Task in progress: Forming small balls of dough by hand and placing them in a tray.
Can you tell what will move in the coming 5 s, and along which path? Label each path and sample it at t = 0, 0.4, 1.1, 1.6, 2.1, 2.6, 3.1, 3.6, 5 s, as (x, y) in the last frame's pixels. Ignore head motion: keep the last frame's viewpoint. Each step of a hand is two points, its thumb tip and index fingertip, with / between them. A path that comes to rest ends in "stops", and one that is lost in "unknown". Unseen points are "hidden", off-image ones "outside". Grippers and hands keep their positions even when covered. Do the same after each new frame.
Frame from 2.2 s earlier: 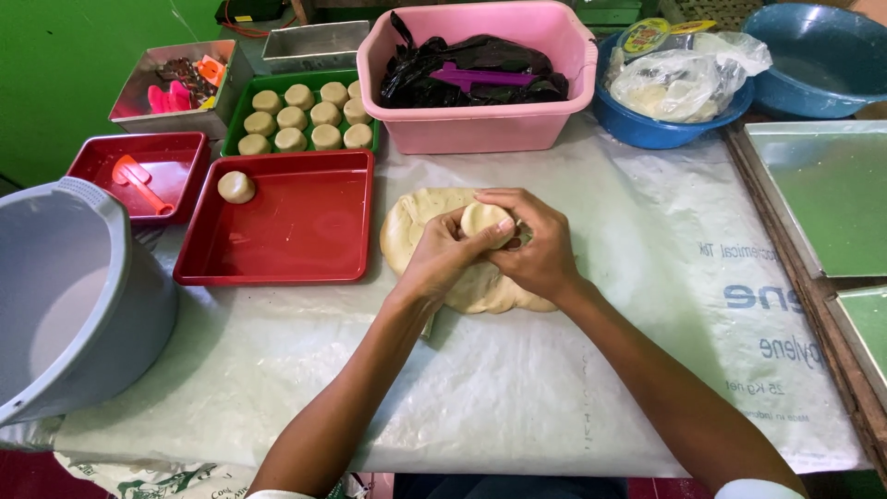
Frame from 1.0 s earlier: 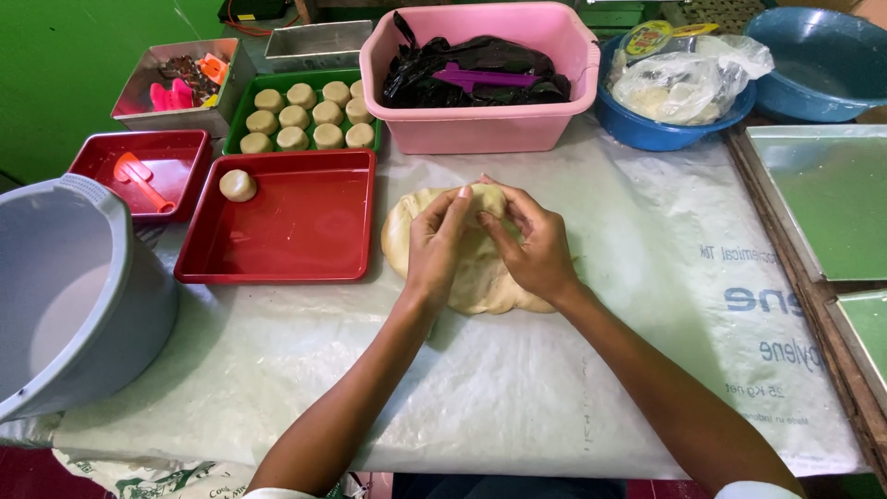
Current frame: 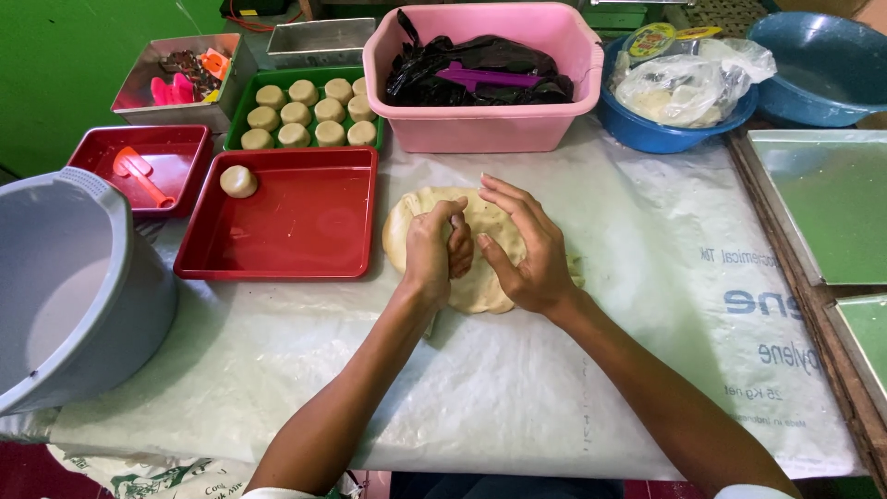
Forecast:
small dough ball: hidden hidden (546, 230) (513, 275) (482, 253) hidden hidden hidden (556, 262)
left hand: (459, 196)/(450, 248) (454, 192)/(451, 245) (449, 182)/(501, 202) (474, 234)/(511, 192) (461, 243)/(457, 158) (410, 209)/(390, 142) (493, 228)/(431, 145) (540, 322)/(502, 183) (568, 290)/(561, 231)
right hand: (475, 238)/(476, 193) (477, 237)/(475, 200) (508, 207)/(519, 238) (520, 244)/(520, 158) (493, 243)/(477, 152) (460, 272)/(444, 211) (480, 247)/(463, 213) (534, 194)/(492, 164) (647, 181)/(583, 143)

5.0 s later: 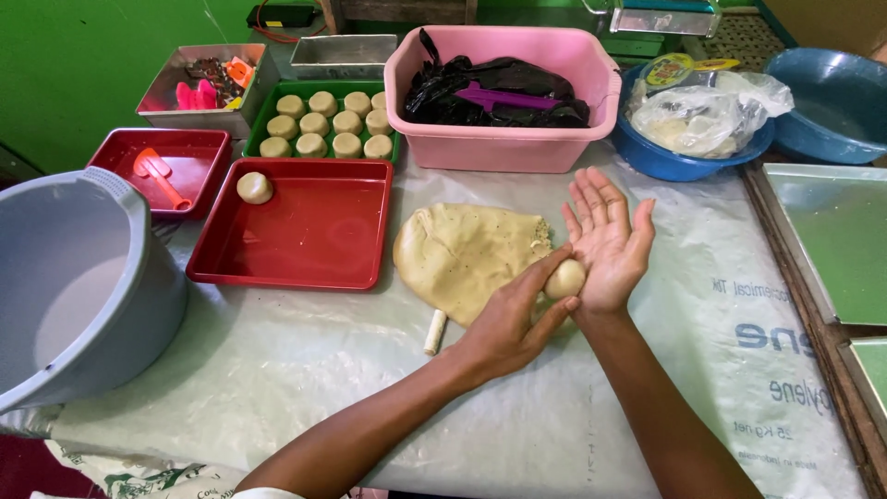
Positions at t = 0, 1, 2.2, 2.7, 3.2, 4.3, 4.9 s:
small dough ball: (564, 279) (507, 244) (512, 261) stops
left hand: (575, 306)/(570, 248) (514, 239)/(489, 201) (528, 274)/(509, 210) (508, 247)/(491, 206) (531, 278)/(507, 204) (525, 271)/(503, 211) (519, 256)/(498, 206)
right hand: (656, 205)/(595, 165) (481, 264)/(501, 206) (484, 270)/(485, 243) (479, 275)/(479, 226) (483, 269)/(490, 237) (490, 278)/(480, 232) (482, 276)/(483, 243)

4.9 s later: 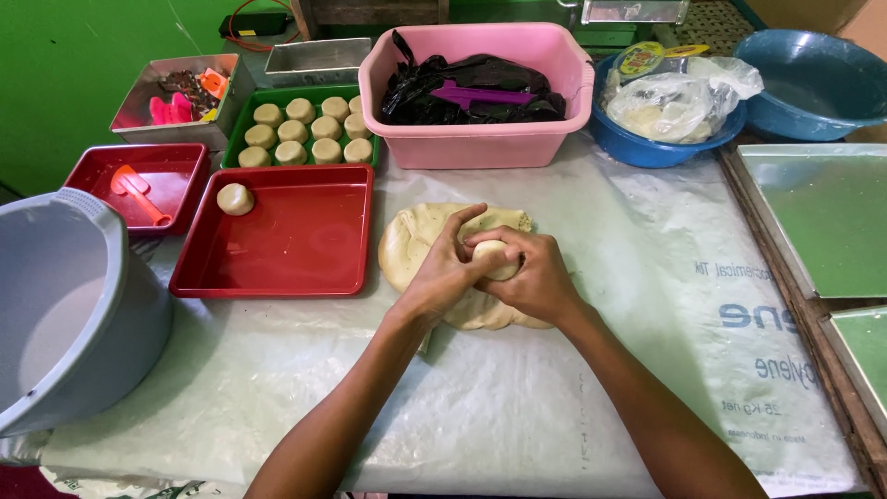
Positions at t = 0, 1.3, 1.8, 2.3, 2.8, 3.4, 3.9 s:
left hand: (502, 255)/(480, 205) (498, 242)/(457, 193) (515, 269)/(479, 202) (511, 257)/(481, 203) (509, 260)/(471, 200) (507, 248)/(490, 207) (516, 268)/(486, 207)
right hand: (466, 277)/(465, 244) (469, 275)/(472, 219) (469, 270)/(477, 239) (467, 268)/(468, 244) (475, 268)/(465, 233) (470, 271)/(479, 250) (472, 270)/(479, 249)

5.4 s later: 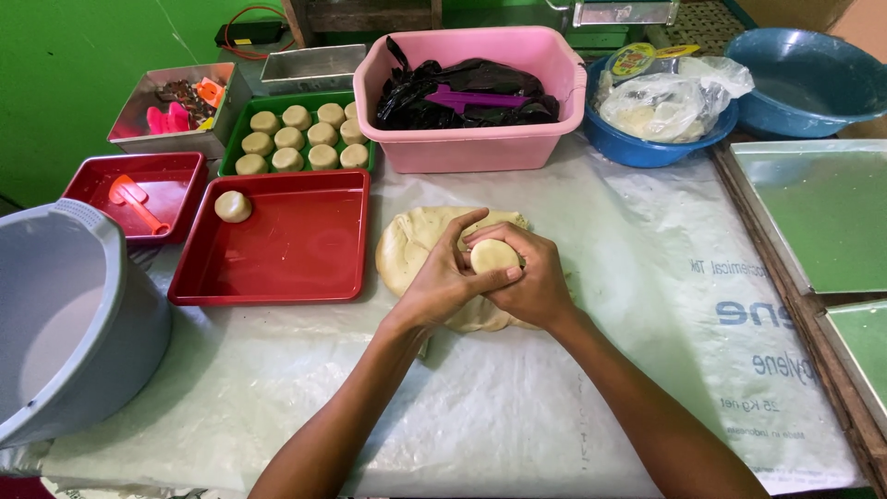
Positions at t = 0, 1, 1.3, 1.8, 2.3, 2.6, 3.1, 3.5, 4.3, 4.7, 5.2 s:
small dough ball: (495, 259) (487, 263) (494, 256) (474, 240) (472, 243) (464, 253) (467, 258) (464, 262) (465, 257) stops
left hand: (509, 276)/(481, 210) (496, 242)/(475, 209) (500, 251)/(478, 213) (484, 232)/(472, 207) (500, 259)/(489, 236) (509, 269)/(490, 255) (507, 272)/(487, 267) (502, 273)/(485, 268) (511, 276)/(490, 268) (509, 273)/(488, 262) (506, 267)/(488, 250)
right hand: (472, 263)/(471, 248) (459, 286)/(458, 239) (464, 270)/(474, 245) (467, 256)/(475, 226) (477, 245)/(469, 231) (476, 255)/(457, 241) (455, 264)/(452, 240) (450, 266)/(445, 251) (459, 263)/(447, 243) (462, 267)/(456, 244) (471, 261)/(457, 244)

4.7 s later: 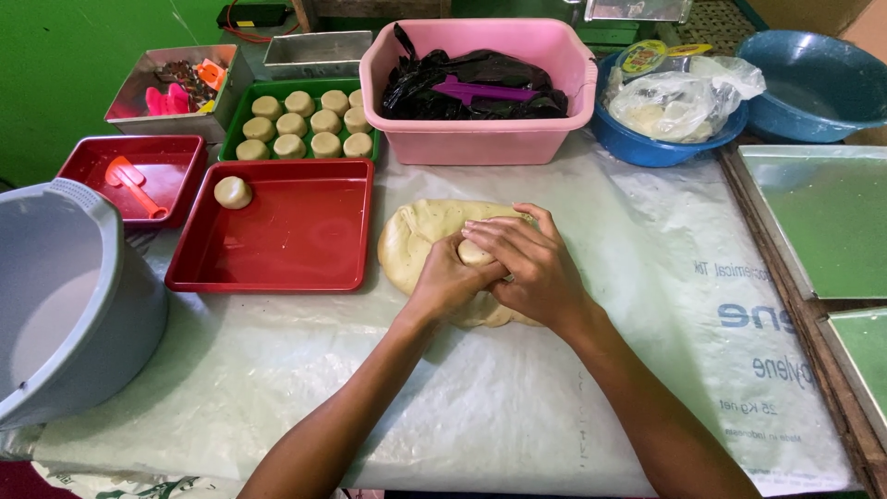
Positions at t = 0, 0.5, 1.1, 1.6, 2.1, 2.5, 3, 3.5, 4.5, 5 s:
small dough ball: (474, 249) (471, 246) (476, 245) (507, 253) (501, 249) (522, 235) (632, 171) (509, 134) (542, 114) (396, 203)
left hand: (517, 267)/(496, 255) (514, 261)/(496, 243) (481, 229)/(464, 197) (512, 255)/(480, 194) (519, 271)/(479, 190) (532, 236)/(501, 174) (581, 264)/(583, 239) (687, 428)/(692, 404) (714, 489)/(724, 464) (705, 478)/(699, 450)
right hand: (469, 259)/(465, 236) (478, 254)/(466, 236) (460, 272)/(465, 215) (473, 276)/(471, 225) (480, 271)/(478, 217) (522, 250)/(513, 208) (593, 158)/(593, 128) (493, 163)/(487, 121) (513, 131)/(526, 100) (521, 189)/(522, 174)

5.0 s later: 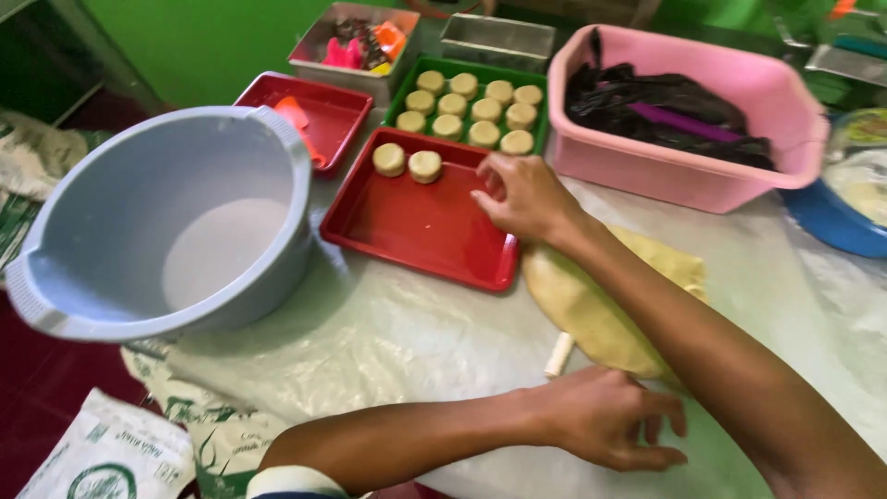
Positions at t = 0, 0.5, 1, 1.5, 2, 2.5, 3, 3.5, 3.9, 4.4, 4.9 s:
left hand: (667, 463)/(665, 437) (553, 340)/(563, 329) (526, 265)/(522, 240) (544, 270)/(509, 219) (545, 268)/(506, 219) (531, 256)/(505, 205) (532, 259)/(504, 212) (543, 264)/(510, 212) stops
right hand: (483, 195)/(484, 180) (603, 214)/(603, 195) (544, 227)/(553, 206) (510, 223)/(529, 226) (516, 224)/(536, 230) (513, 233)/(532, 234) (523, 256)/(521, 228) (520, 233)/(515, 227) (524, 229)/(514, 221) (525, 237)/(517, 221) (536, 241)/(517, 236)

